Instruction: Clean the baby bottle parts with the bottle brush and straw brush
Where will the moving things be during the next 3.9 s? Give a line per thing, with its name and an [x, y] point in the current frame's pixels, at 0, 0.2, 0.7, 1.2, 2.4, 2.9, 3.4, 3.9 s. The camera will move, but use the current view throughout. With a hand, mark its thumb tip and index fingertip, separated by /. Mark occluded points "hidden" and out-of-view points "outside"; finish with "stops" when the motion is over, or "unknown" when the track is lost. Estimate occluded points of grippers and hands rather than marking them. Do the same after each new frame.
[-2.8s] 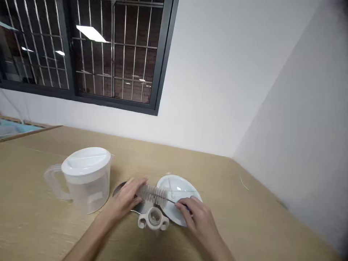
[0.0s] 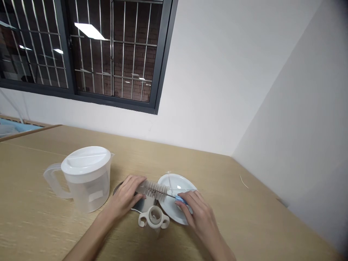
right hand: [181, 202]/[178, 198] [179, 202]/[177, 199] [183, 201]/[182, 197] [189, 195]/[187, 197] [196, 195]/[191, 193] [197, 194]/[190, 200] [194, 196]/[191, 193] [197, 196]/[196, 202]

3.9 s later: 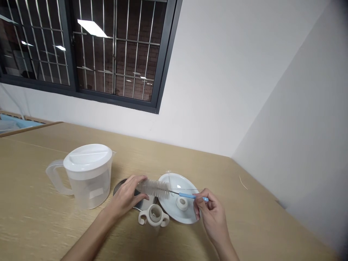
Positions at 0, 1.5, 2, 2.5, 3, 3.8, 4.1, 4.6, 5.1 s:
right hand: [197, 196]/[196, 201] [196, 193]/[198, 210] [192, 196]/[191, 192] [196, 192]/[199, 209] [191, 197]/[189, 194] [198, 194]/[193, 203] [195, 196]/[192, 192] stops

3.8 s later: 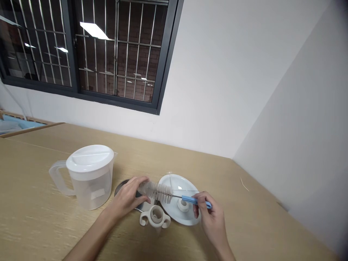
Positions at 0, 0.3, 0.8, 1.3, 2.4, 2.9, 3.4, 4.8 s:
right hand: [200, 196]/[195, 204] [197, 198]/[194, 193] stops

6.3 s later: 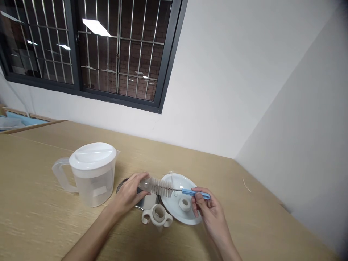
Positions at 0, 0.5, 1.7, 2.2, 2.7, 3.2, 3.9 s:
right hand: [197, 194]/[193, 191] [198, 190]/[194, 189] [199, 193]/[193, 191] [198, 193]/[193, 190] [198, 196]/[193, 194] [202, 195]/[194, 198] [201, 197]/[199, 196]

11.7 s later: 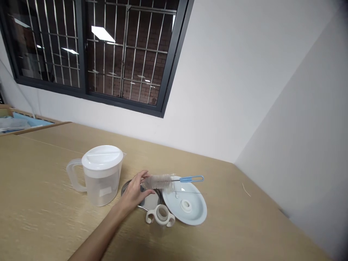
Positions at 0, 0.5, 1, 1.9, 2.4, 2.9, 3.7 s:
bottle brush with blue handle: [174, 181] [174, 185] [177, 188] [175, 189] [174, 188] [189, 183] [187, 182]
left hand: [152, 190]/[146, 171] [151, 191]/[149, 173] [151, 193]/[152, 175] [151, 191]/[152, 175] [150, 191]/[150, 172] [150, 186]/[146, 168] [153, 185]/[147, 172]

